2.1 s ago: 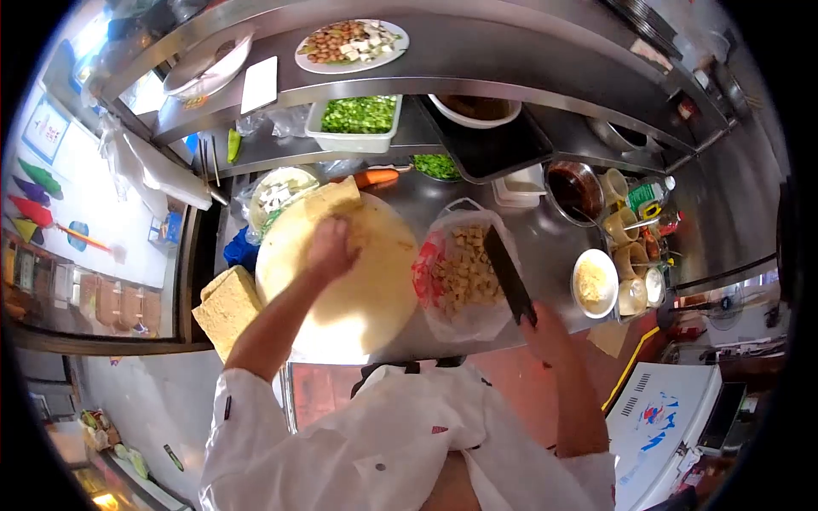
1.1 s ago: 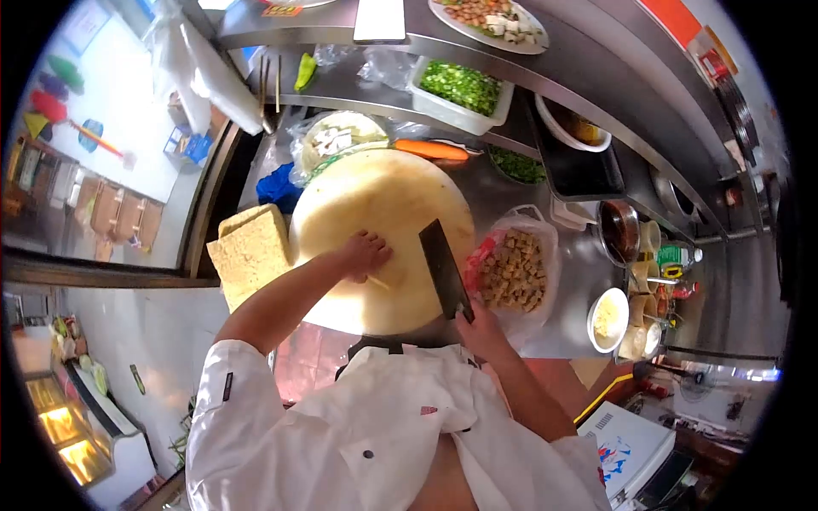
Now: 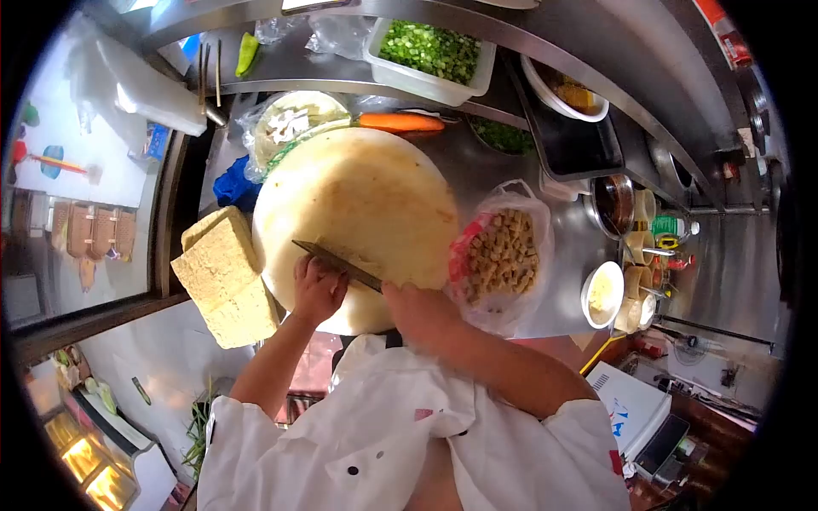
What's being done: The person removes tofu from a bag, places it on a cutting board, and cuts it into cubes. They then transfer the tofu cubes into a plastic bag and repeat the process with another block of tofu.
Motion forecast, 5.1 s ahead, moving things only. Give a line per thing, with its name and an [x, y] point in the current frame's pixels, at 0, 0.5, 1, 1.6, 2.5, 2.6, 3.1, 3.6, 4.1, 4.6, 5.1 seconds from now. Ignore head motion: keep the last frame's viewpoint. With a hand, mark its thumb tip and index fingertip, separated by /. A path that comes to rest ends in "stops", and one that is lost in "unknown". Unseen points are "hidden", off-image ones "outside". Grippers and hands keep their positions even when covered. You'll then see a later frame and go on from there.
cleaver with dark blade: [340, 264] [340, 253] [330, 252] [335, 255] [332, 270] [325, 267] [329, 268] [333, 268] [439, 301] [402, 226] [378, 224]
small tan tofu block: [332, 266] [338, 260] [340, 260] [348, 254] [347, 256] [345, 254] [347, 255] [346, 257] [356, 268] [364, 237] [364, 242]
left hand: [344, 278]/[342, 272] [343, 272]/[341, 266] [343, 273]/[341, 269] [341, 280]/[341, 270] [334, 282]/[336, 275] [333, 282]/[335, 275] [335, 284]/[336, 277] [331, 285]/[333, 278] [347, 272]/[368, 227] [372, 262]/[346, 223] [369, 266]/[357, 223]
right hand: [400, 305]/[398, 293] [394, 292]/[390, 279] [382, 289]/[379, 280] [380, 286]/[386, 281] [392, 304]/[392, 297] [384, 299]/[384, 292] [384, 300]/[384, 292] [378, 298]/[385, 292] [474, 341]/[481, 338] [422, 271]/[429, 269] [399, 271]/[408, 266]

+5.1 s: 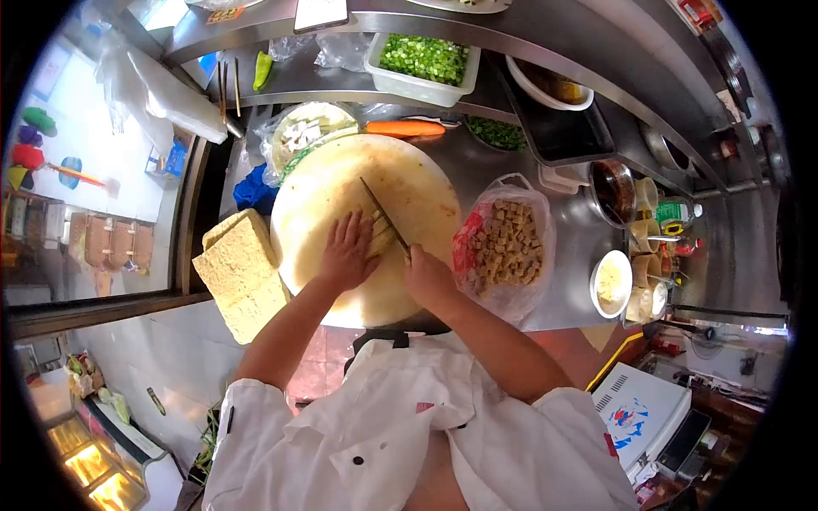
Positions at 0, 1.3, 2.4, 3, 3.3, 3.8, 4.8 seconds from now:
cleaver with dark blade: [386, 217] [376, 213] [366, 236] [358, 237] [355, 234] [351, 246] [344, 256]
left hand: [379, 257]/[366, 218] [373, 252]/[376, 238] [360, 256]/[364, 241] [353, 263]/[357, 248] [354, 264]/[358, 252] [345, 264]/[347, 252] [343, 269]/[343, 257]
right hand: [407, 259]/[415, 256] [403, 261]/[409, 256] [401, 291]/[405, 281] [390, 291]/[396, 280] [385, 287]/[389, 276] [379, 295]/[388, 291] [369, 303]/[380, 294]

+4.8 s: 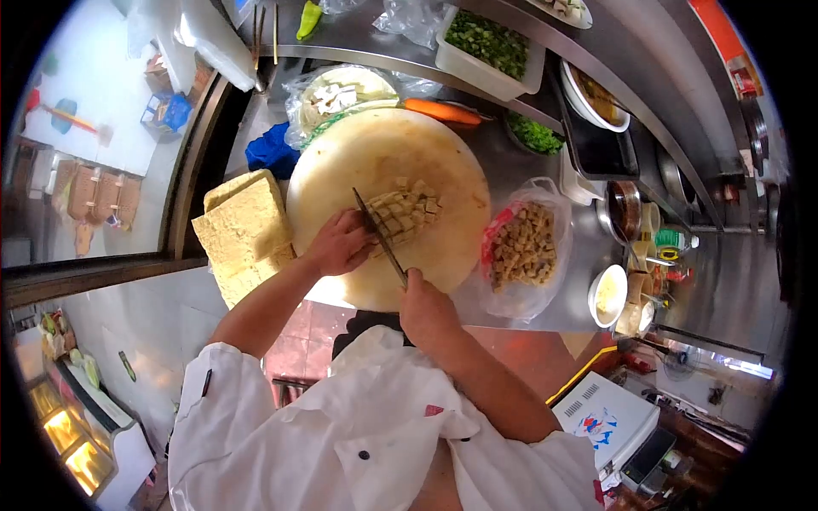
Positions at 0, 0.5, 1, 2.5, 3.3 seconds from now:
cleaver with dark blade: [380, 235] [373, 215] [473, 248] [512, 278] [571, 293]
small tan tofu block: [396, 215] [403, 212] [407, 213] [511, 263] [402, 166]
left hand: [370, 248]/[372, 236] [368, 245]/[369, 237] [385, 255]/[395, 196] [526, 288]/[527, 270] [409, 185]/[392, 156]
right hand: [403, 290]/[413, 280] [391, 264]/[399, 257] [473, 288]/[472, 288] [500, 328]/[498, 324] [561, 326]/[560, 331]

